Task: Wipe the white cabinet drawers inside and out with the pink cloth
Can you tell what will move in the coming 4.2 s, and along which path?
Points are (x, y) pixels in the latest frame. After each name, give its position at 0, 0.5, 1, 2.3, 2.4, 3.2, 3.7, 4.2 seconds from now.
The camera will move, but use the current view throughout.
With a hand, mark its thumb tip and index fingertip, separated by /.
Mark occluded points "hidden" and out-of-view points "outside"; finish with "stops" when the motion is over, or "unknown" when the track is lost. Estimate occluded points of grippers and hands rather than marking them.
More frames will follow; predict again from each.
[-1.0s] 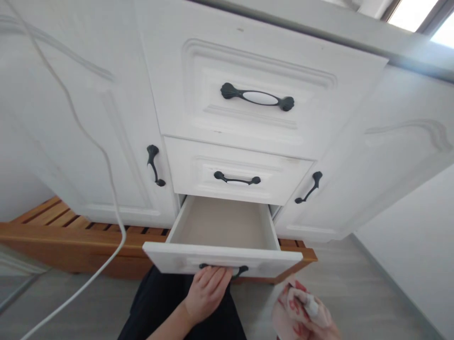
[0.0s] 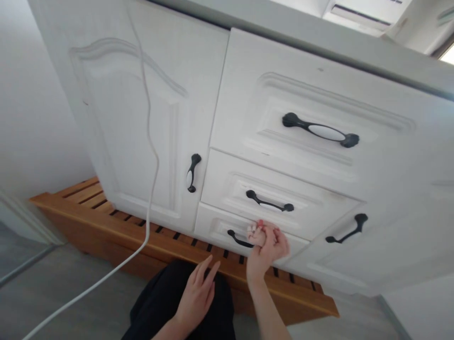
pink patterned cloth: (258, 234) (207, 215) (273, 241) (198, 233) (204, 240) (233, 255) (267, 263) (283, 275)
left hand: (209, 281)/(218, 263) (199, 288)/(204, 273) (200, 288)/(205, 273) (199, 288)/(205, 273) (199, 288)/(205, 273) (200, 288)/(204, 274) (200, 290)/(205, 275) (239, 256)/(248, 241)
right hand: (263, 239)/(263, 226) (194, 225)/(187, 215) (265, 247)/(255, 238) (193, 235)/(190, 232) (194, 241)/(193, 239) (229, 255)/(226, 253) (263, 266)/(260, 266) (278, 268)/(276, 268)

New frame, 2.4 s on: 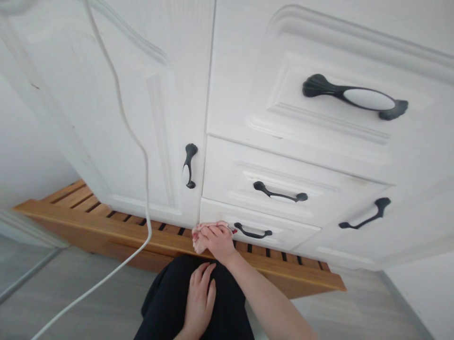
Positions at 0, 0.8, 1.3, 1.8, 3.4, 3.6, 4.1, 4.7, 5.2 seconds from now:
pink patterned cloth: (210, 234) (242, 246) (276, 250) (294, 260) outside outside outside outside outside
left hand: (211, 281)/(215, 266) (212, 281)/(214, 267) (212, 283)/(215, 268) (249, 248)/(256, 232) outside/(321, 331) outside outside outside/(333, 327) outside/(332, 326)
right hand: (200, 236)/(199, 235) (238, 246)/(234, 245) (273, 254)/(270, 253) (288, 254)/(286, 254) outside/(312, 327) outside outside outside outside/(320, 333)

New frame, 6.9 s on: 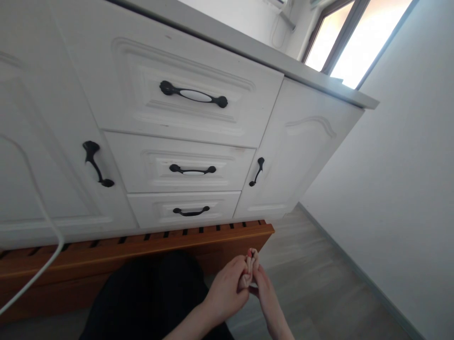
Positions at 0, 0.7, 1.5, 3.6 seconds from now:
pink patterned cloth: (250, 269) (248, 297) (238, 294) (232, 288)
left hand: (243, 288)/(248, 282) (247, 323)/(253, 261) (243, 274)/(244, 259) (232, 290)/(235, 257)
right hand: (253, 264)/(247, 256) (255, 272)/(246, 272) (246, 277)/(249, 261) (234, 303)/(231, 283)

